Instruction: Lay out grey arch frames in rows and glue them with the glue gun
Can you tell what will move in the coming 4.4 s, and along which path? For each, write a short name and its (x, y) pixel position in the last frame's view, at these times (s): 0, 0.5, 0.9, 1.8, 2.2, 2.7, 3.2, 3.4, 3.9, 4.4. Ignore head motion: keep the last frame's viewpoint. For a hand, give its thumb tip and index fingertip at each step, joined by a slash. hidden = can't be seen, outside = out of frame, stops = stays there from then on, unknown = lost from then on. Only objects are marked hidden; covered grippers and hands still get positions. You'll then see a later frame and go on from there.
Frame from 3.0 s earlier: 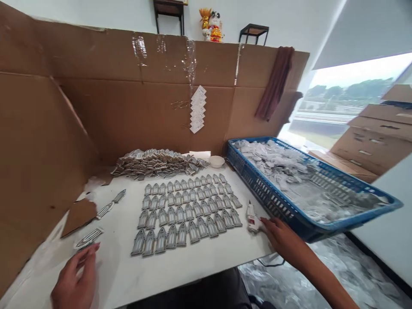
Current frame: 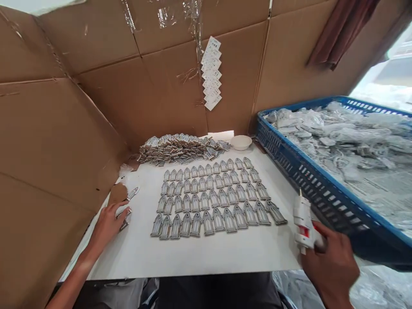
white hot glue gun: (305, 227) (304, 228) (301, 227) (304, 229) (303, 228) (298, 225) (297, 224) (297, 224) (291, 221) (287, 217)
grey arch frame: (123, 210) (126, 210) (143, 215) (119, 224) (124, 227) (152, 206) stops
grey arch frame: (133, 194) (133, 194) (133, 194) (133, 194) (133, 194) (133, 194) (132, 190) (143, 187) (153, 184) (156, 185)
left hand: (128, 208)/(128, 204) (126, 211)/(129, 205) (141, 218)/(138, 216) (124, 225)/(118, 222) (126, 231)/(123, 230) (152, 202)/(151, 205) (139, 190)/(136, 188) (144, 184)/(144, 182) (156, 181)/(154, 179) (156, 181)/(154, 181)
right hand: (308, 235)/(308, 220) (307, 234)/(307, 220) (308, 236)/(306, 220) (305, 234)/(309, 221) (306, 235)/(309, 221) (308, 235)/(305, 219) (307, 236)/(303, 219) (307, 236)/(303, 218) (301, 233)/(298, 217) (302, 231)/(295, 213)

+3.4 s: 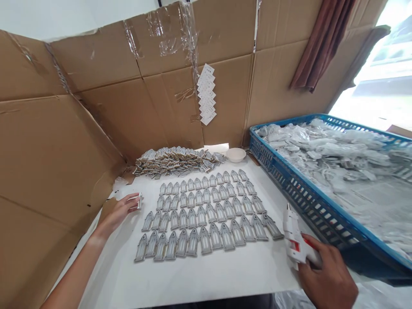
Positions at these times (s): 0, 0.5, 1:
white hot glue gun: (295, 239) (289, 237) (285, 232)
grey arch frame: (139, 202) (150, 198) (152, 199)
left hand: (140, 198)/(140, 196) (153, 195)/(151, 193) (153, 195)/(151, 194)
right hand: (306, 252)/(300, 233) (300, 249)/(296, 232) (301, 246)/(292, 228)

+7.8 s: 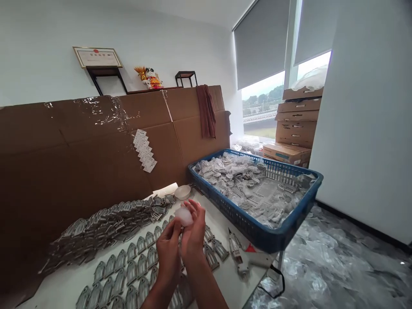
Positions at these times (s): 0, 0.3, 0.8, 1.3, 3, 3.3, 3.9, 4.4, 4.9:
stack of translucent white sheets: (184, 216) (185, 249) (176, 278) (177, 284) outside outside outside outside outside
left hand: (179, 219)/(180, 217) (179, 256)/(179, 252) (172, 285)/(170, 276) (154, 286)/(156, 274) unknown
right hand: (196, 206)/(189, 203) (193, 229)/(187, 229) (182, 251)/(175, 257) (181, 256)/(174, 260) outside outside outside outside outside

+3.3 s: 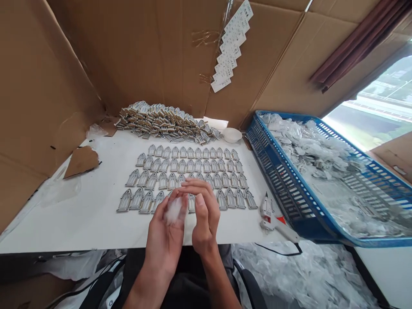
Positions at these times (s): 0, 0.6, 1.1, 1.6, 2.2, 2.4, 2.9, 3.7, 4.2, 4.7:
stack of translucent white sheets: (174, 211) (170, 208) (171, 211) (170, 214) (174, 217) (176, 220) (175, 231) (183, 236) stops
right hand: (201, 197)/(179, 193) (181, 212)/(181, 207) (179, 218)/(178, 202) (174, 229)/(172, 205) (175, 229)/(174, 206) (178, 229)/(175, 210) (182, 234)/(173, 223) (180, 249)/(176, 219) (182, 248)/(177, 223) (188, 240)/(177, 225)

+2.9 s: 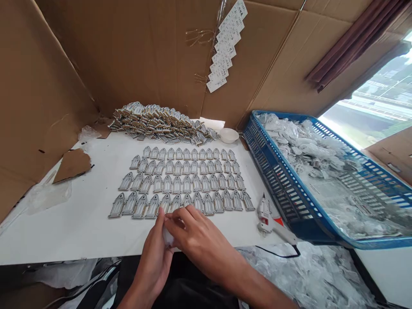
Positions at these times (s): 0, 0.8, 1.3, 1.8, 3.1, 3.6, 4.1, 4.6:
stack of translucent white sheets: (168, 236) (176, 241) (177, 241) (179, 241) (153, 226) (147, 217) (165, 227) (172, 234)
left hand: (169, 209)/(177, 215) (170, 211)/(184, 220) (175, 213)/(184, 211) (175, 213)/(186, 211) (158, 206)/(159, 208) (144, 202)/(154, 203) (165, 211)/(171, 211) (172, 215)/(173, 220)
right hand: (175, 239)/(166, 228) (173, 256)/(169, 224) (176, 254)/(171, 228) (182, 245)/(171, 230) (189, 243)/(185, 222) (185, 242)/(181, 231) (175, 239)/(173, 226) (177, 246)/(175, 233)

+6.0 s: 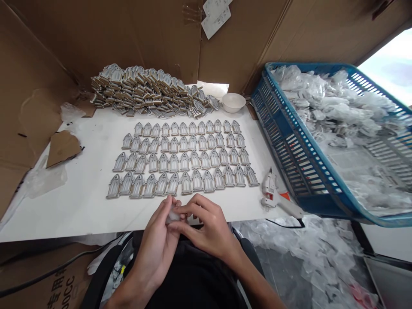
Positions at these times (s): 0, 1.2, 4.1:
stack of translucent white sheets: (173, 215) (174, 209) (153, 208)
left hand: (172, 197)/(176, 200) (175, 194)/(178, 188) (156, 192)/(159, 200)
right hand: (172, 225)/(174, 213) (180, 228)/(176, 223) (228, 80)/(227, 86)

